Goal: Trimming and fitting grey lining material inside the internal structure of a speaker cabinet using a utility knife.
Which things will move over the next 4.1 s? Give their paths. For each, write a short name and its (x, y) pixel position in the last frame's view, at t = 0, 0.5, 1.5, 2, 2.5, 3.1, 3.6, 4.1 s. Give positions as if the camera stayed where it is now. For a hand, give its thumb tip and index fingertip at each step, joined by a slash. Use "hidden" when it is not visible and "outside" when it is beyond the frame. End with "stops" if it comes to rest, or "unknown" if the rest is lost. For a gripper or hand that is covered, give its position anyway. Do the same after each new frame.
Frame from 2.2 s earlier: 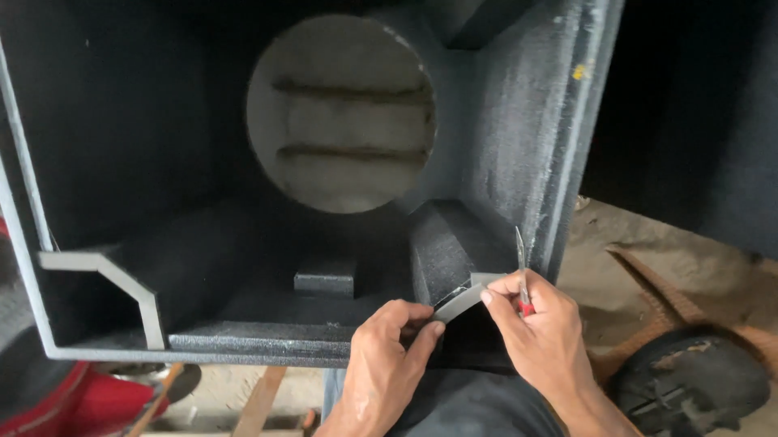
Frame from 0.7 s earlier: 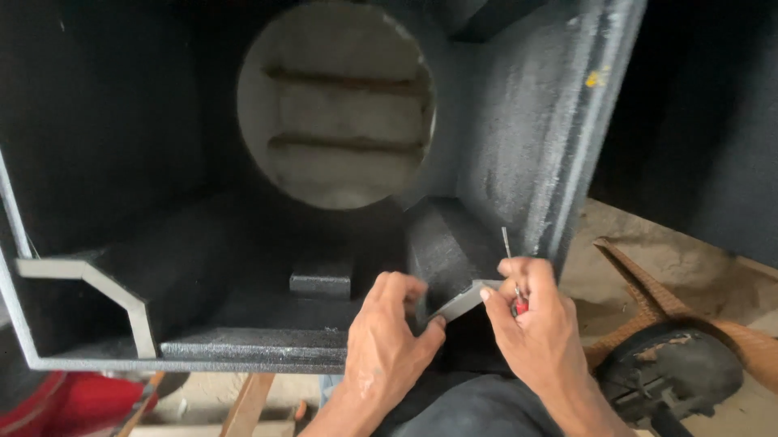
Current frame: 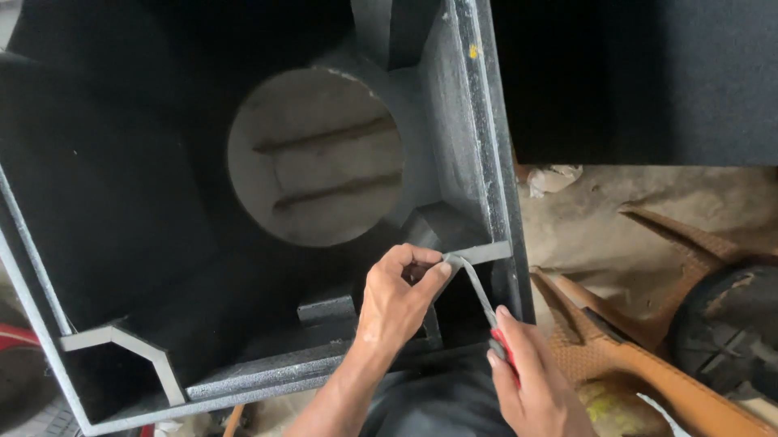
red utility knife: (496, 330) (489, 323) (483, 320) (480, 320) (475, 329) (475, 328) (477, 330) (491, 334)
long grey lining strip: (445, 266) (445, 265) (448, 282) (447, 278) (442, 278) (403, 331) (403, 331) (440, 272)
left hand: (445, 266)/(442, 267) (446, 268)/(442, 269) (446, 256)/(437, 256) (448, 258)/(440, 260) (449, 260)/(442, 266) (407, 249)/(421, 252) (395, 297)/(393, 284) (443, 298)/(435, 278)
right hand: (496, 355)/(500, 315) (494, 345)/(486, 310) (492, 340)/(485, 307) (493, 341)/(481, 307) (483, 348)/(475, 311) (477, 347)/(472, 310) (479, 347)/(472, 310) (493, 353)/(483, 309)

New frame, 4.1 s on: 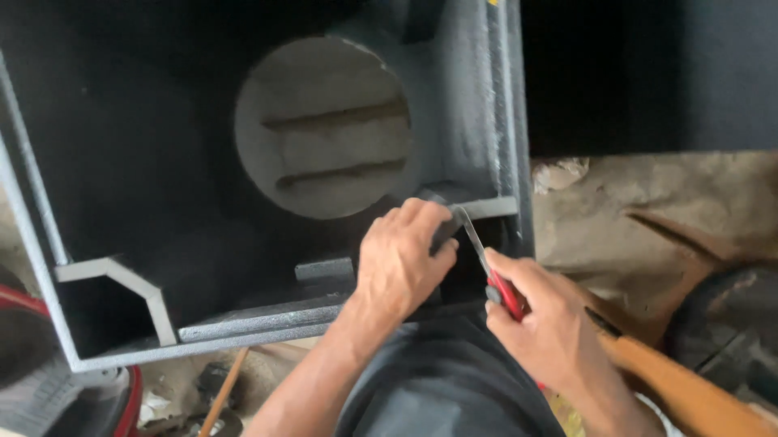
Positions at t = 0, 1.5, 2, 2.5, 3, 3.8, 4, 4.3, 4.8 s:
red utility knife: (496, 279) (529, 341) (502, 319) (490, 298) (487, 291) (499, 291) (494, 284) (491, 284) (495, 289)
long grey lining strip: (445, 231) (398, 273) (414, 235) (416, 241) (417, 241) (447, 223) (413, 280) (420, 264) (422, 265)
left hand: (448, 246)/(442, 223) (450, 237)/(443, 219) (433, 247)/(420, 232) (421, 250)/(415, 241) (418, 249)/(413, 238) (440, 215)/(445, 217) (432, 220)/(446, 210) (422, 222)/(437, 214) (420, 222)/(435, 214)
right hand: (496, 300)/(489, 253) (517, 349)/(545, 323) (499, 339)/(506, 309) (492, 316)/(490, 284) (488, 308)/(487, 276) (500, 310)/(498, 277) (496, 306)/(489, 269) (494, 307)/(485, 268) (497, 308)/(491, 274)

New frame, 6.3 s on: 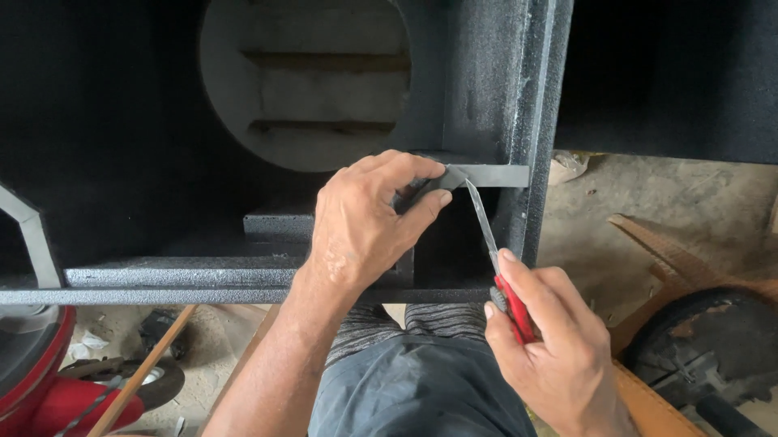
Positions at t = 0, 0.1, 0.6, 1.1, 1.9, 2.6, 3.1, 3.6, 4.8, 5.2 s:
red utility knife: (501, 277) (498, 268) (485, 253) (483, 248) (482, 245) (476, 249) (474, 247) (470, 233) (542, 282) (558, 248)
long grey lining strip: (432, 189) (430, 188) (447, 174) (438, 159) (433, 142) (440, 154) (443, 165) (447, 164) (453, 185) (432, 186)
left hand: (444, 194)/(438, 176) (445, 191)/(437, 175) (443, 184)/(437, 168) (434, 165)/(440, 170) (437, 147)/(439, 140) (442, 160)/(442, 162) (439, 171)/(435, 173) (439, 170)/(442, 176) (447, 191)/(448, 169) (424, 197)/(445, 158)
right hand: (499, 297)/(504, 255) (496, 290)/(501, 247) (485, 268)/(485, 227) (483, 260)/(484, 225) (499, 244)/(504, 227) (476, 266)/(479, 227) (475, 270)/(475, 228) (471, 252)/(468, 209) (531, 330)/(546, 265) (520, 258)/(524, 219)

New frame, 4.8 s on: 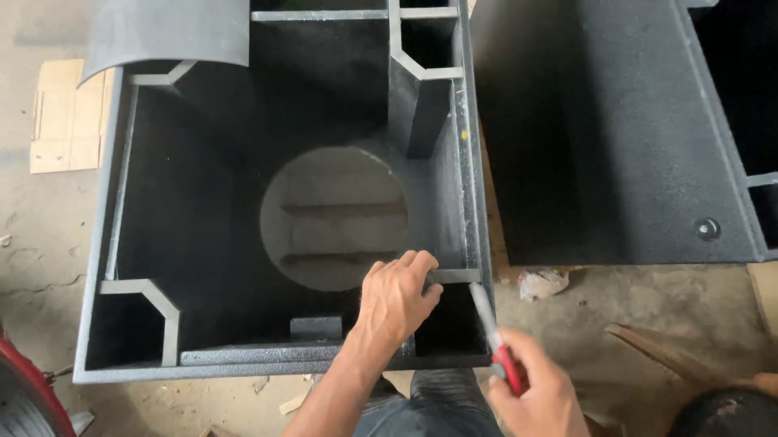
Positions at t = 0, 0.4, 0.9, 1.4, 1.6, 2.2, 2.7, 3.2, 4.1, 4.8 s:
red utility knife: (498, 345) (497, 315) (484, 288) (495, 330) (528, 338) (589, 361) (593, 355) (596, 362) (427, 324) (419, 331)
long grey lining strip: (430, 282) (419, 283) (354, 377) (380, 354) (358, 382) (422, 290) (427, 286) (412, 304) (394, 315) (382, 324)
left hand: (428, 286)/(426, 272) (414, 290)/(425, 267) (428, 286)/(427, 287) (461, 330)/(463, 331) (444, 307)/(439, 299) (433, 291)/(427, 283) (437, 290)/(426, 275) (414, 285)/(419, 283) (387, 316)/(391, 326) (380, 319)/(382, 335)
right hand: (496, 380)/(499, 334) (474, 323)/(476, 300) (461, 294)/(459, 275) (467, 332)/(470, 335) (503, 331)/(500, 332) (566, 350)/(566, 350) (572, 345)/(570, 344) (572, 349)/(574, 341) (451, 347)/(425, 318) (441, 352)/(410, 323)

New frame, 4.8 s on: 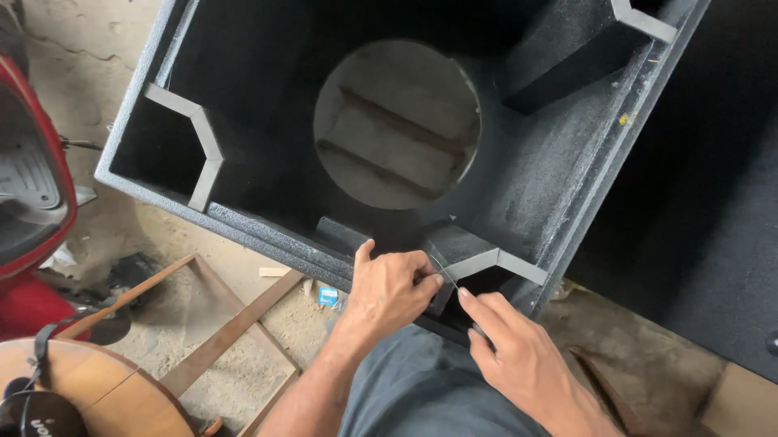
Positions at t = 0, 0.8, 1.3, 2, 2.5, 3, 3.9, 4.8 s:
red utility knife: (467, 303) (530, 273) (524, 238) (521, 236) (515, 235) (515, 234) (568, 307) (496, 320)
long grey lining strip: (438, 282) (485, 287) (490, 248) (492, 248) (491, 246) (493, 241) (486, 235) (498, 247)
left hand: (435, 274)/(428, 289) (425, 313)/(412, 283) (437, 317)/(426, 321) (434, 324)/(422, 324) (434, 324)/(423, 326) (443, 308)/(427, 307) (446, 274)/(444, 273) (443, 263)/(434, 261)
right hand: (478, 334)/(463, 292) (488, 291)/(500, 283) (491, 241)/(500, 235) (492, 243)/(502, 233) (486, 243)/(495, 233) (484, 241)/(492, 230) (552, 315)/(545, 255) (502, 327)/(495, 306)

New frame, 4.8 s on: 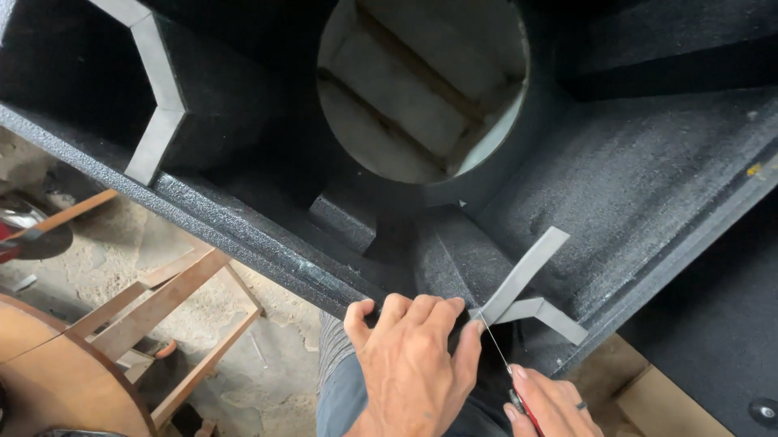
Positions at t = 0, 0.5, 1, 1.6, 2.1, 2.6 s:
red utility knife: (515, 386) (512, 378) (507, 379) (536, 407) (605, 357) (522, 311)
long grey lining strip: (521, 276) (506, 267) (498, 257) (452, 205) stops
left hand: (474, 321)/(460, 310) (475, 324)/(468, 323) (480, 328)/(470, 325) (483, 330)/(479, 330) (487, 332)/(489, 344) (489, 332)/(486, 334)
right hand: (520, 396)/(517, 369) (511, 404)/(516, 369) (507, 407)/(516, 368) outside/(538, 396) (580, 393)/(583, 359) (510, 341)/(517, 315)

